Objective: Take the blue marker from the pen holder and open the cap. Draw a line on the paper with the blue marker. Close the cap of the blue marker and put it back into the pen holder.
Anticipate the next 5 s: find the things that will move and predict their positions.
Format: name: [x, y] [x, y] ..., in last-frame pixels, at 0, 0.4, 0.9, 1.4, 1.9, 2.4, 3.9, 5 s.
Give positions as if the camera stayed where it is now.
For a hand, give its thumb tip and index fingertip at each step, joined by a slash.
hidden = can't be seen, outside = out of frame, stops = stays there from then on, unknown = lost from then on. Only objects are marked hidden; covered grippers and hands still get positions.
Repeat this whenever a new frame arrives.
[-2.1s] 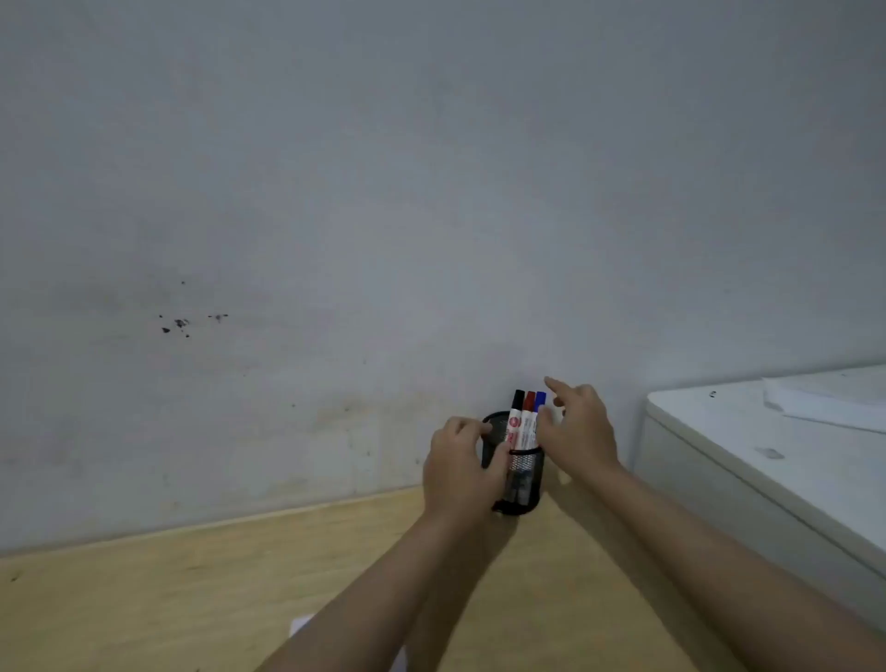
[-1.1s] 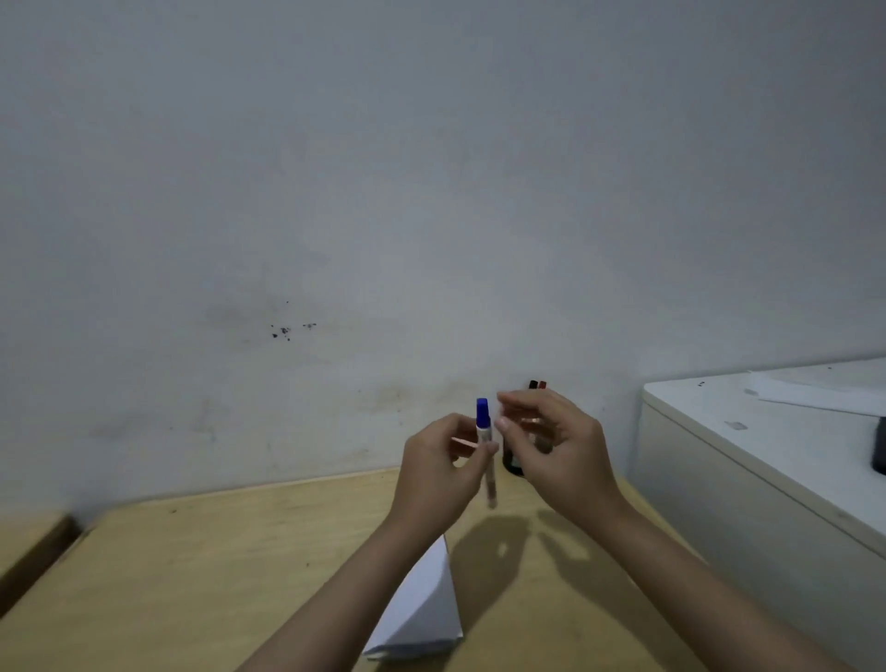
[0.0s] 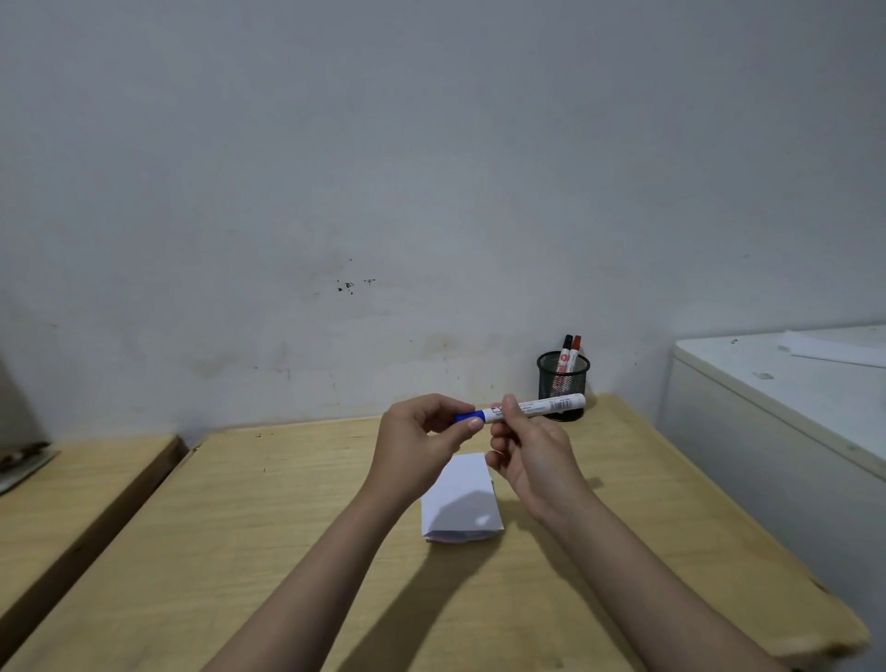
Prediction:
blue marker: [526, 409] [538, 399] [532, 421] [537, 444] [472, 432] [453, 433] [460, 416] [512, 425]
blue marker cap: [469, 417] [458, 412] [376, 474] [380, 485] [380, 485] [380, 485] [378, 483] [443, 440]
folded white paper: [461, 497] [461, 497] [461, 497] [473, 507] [471, 519] [472, 511] stops
left hand: [477, 420]/[477, 413] [452, 409]/[455, 419] [372, 484]/[381, 466] [449, 504]/[450, 478] [447, 515]/[445, 500] [446, 516]/[429, 485] [379, 479]/[388, 469] [439, 448]/[436, 441]
right hand: [501, 395]/[489, 411] [508, 389]/[499, 400] [506, 417]/[503, 434] [497, 430]/[506, 443] [438, 432]/[450, 441] [424, 445]/[443, 449] [435, 418]/[456, 432] [466, 402]/[500, 423]

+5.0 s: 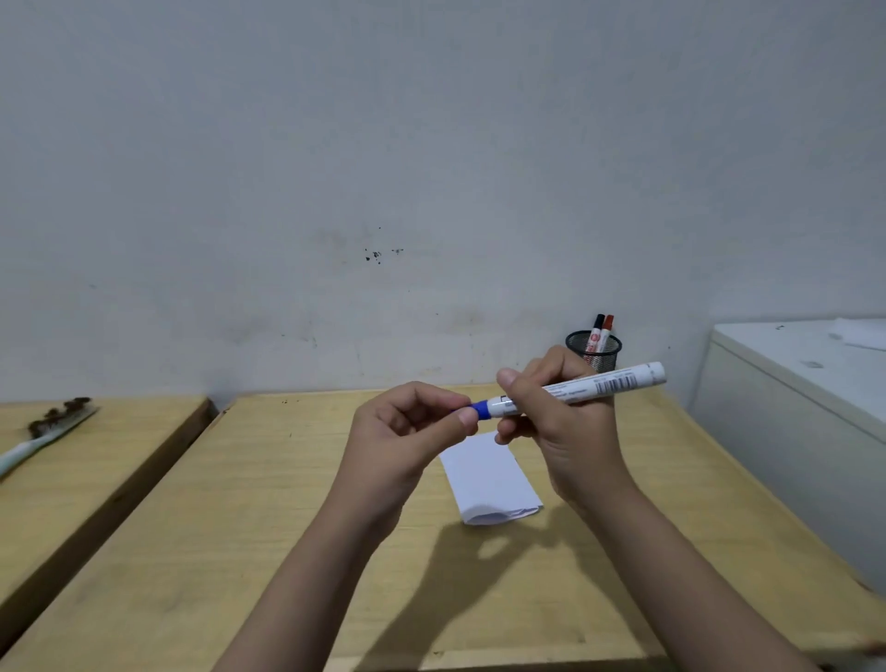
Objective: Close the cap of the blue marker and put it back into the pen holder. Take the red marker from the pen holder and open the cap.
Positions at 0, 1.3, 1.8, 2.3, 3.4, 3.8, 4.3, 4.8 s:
blue marker: [568, 392] [623, 292] [611, 345] [602, 349] stops
blue marker cap: [479, 410] [648, 258] [623, 322] [608, 322] stops
red marker: [602, 344] [602, 344] [602, 344] [601, 349] [535, 351] [561, 391] [560, 392] [578, 393]
red marker cap: [608, 321] [608, 321] [608, 321] [611, 319] [538, 362] [486, 393] [486, 410] [412, 420]
left hand: [472, 419]/[469, 411] [560, 333]/[549, 325] [593, 338]/[580, 341] [592, 342]/[578, 334] [527, 347]/[536, 343] [499, 395]/[500, 380] [479, 405]/[489, 407] [416, 424]/[418, 415]
right hand: [501, 374]/[536, 397] [634, 276]/[649, 247] [615, 334]/[624, 317] [602, 323]/[615, 316] [551, 352]/[563, 332] [522, 385]/[521, 393] [510, 384]/[506, 400] [533, 390]/[534, 399]

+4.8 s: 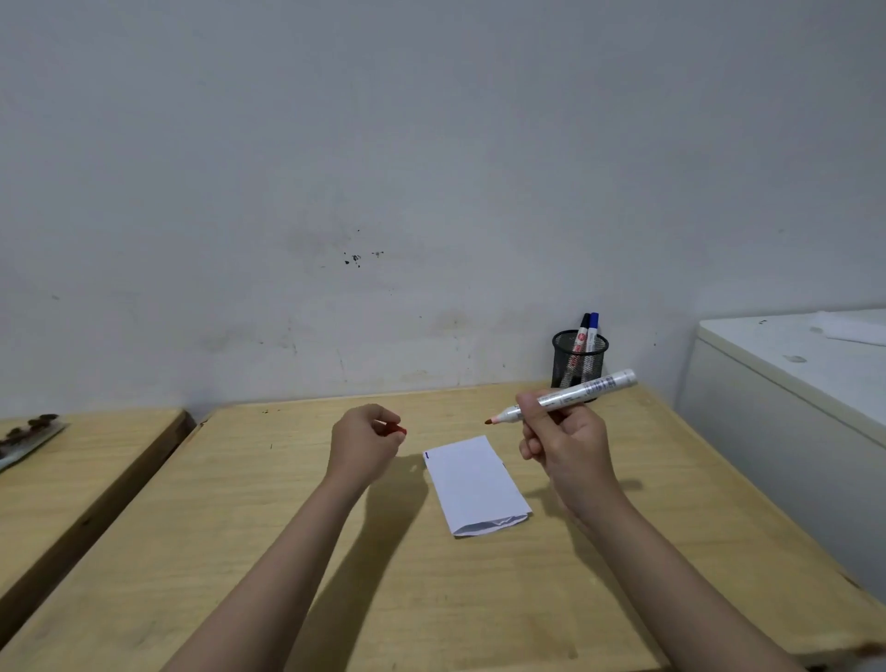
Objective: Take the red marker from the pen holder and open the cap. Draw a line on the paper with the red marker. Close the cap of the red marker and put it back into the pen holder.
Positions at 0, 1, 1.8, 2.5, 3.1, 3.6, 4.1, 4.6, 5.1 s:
red marker: [565, 398] [469, 412] [464, 423] [477, 418] [506, 400] [534, 417] [553, 394] [522, 372] [615, 296]
red marker cap: [396, 428] [395, 443] [395, 443] [407, 432] [419, 419] [450, 435] [469, 407] [497, 349] [634, 259]
left hand: [400, 433]/[402, 423] [460, 490]/[435, 467] [440, 476]/[432, 466] [409, 451]/[405, 430] [413, 426]/[416, 415] [450, 439]/[455, 429] [468, 400]/[468, 398] [510, 344]/[503, 340] [559, 316]/[546, 312]
right hand: [519, 396]/[519, 405] [431, 416]/[450, 422] [436, 433]/[452, 437] [445, 424]/[465, 429] [463, 385]/[480, 404] [473, 397]/[502, 422] [479, 364]/[506, 395] [517, 382]/[533, 371] [622, 289]/[635, 252]

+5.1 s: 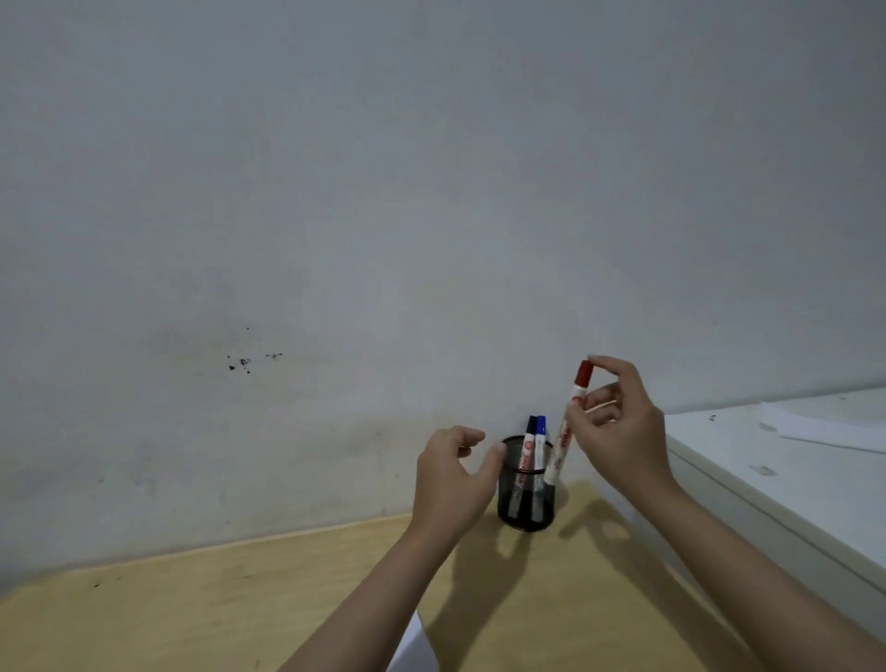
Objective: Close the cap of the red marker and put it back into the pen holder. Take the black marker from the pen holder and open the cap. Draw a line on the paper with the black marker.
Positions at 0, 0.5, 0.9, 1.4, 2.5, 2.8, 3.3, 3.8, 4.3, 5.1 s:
red marker: [568, 423] [546, 452] [539, 468] stops
red marker cap: [584, 373] [551, 414] [544, 427] stops
black marker: [525, 464] [525, 464] [525, 464] [517, 457] [454, 649] outside outside [549, 668] [501, 636] [398, 587]
black marker cap: [532, 424] [532, 424] [532, 424] [522, 421] outside outside outside outside outside outside
left hand: [500, 440]/[485, 431] [527, 456]/[508, 446] [528, 457]/[509, 443] [532, 460]/[507, 442] outside outside outside outside outside/[256, 652] outside
right hand: [573, 404]/[583, 362] [547, 435]/[547, 407] [534, 425]/[543, 401] [517, 426]/[520, 420] outside outside outside outside [429, 659]/outside [338, 607]/[367, 618]

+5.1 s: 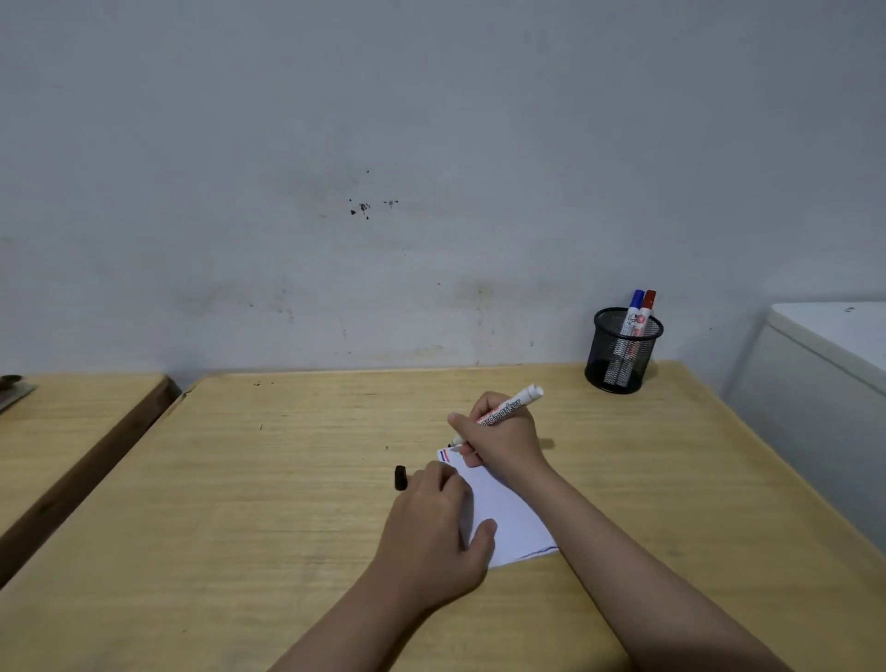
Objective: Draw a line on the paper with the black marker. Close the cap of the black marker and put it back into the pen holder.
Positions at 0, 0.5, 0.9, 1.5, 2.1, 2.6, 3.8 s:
black marker: [498, 414] [502, 420] [497, 420] [514, 416] [570, 423] [594, 451] [684, 303]
black marker cap: [400, 478] [400, 478] [400, 478] [413, 463] [427, 445] [488, 476] [691, 245]
left hand: [493, 520]/[467, 497] [493, 520]/[469, 493] [493, 520]/[469, 492] [464, 489]/[451, 468] [420, 452]/[426, 445] [484, 488]/[485, 466] [598, 315]/[580, 308]
right hand: [451, 418]/[477, 428] [462, 424]/[483, 432] [460, 425]/[479, 433] [468, 414]/[491, 425] [509, 392]/[530, 420] [507, 425]/[547, 460] [676, 288]/[693, 230]

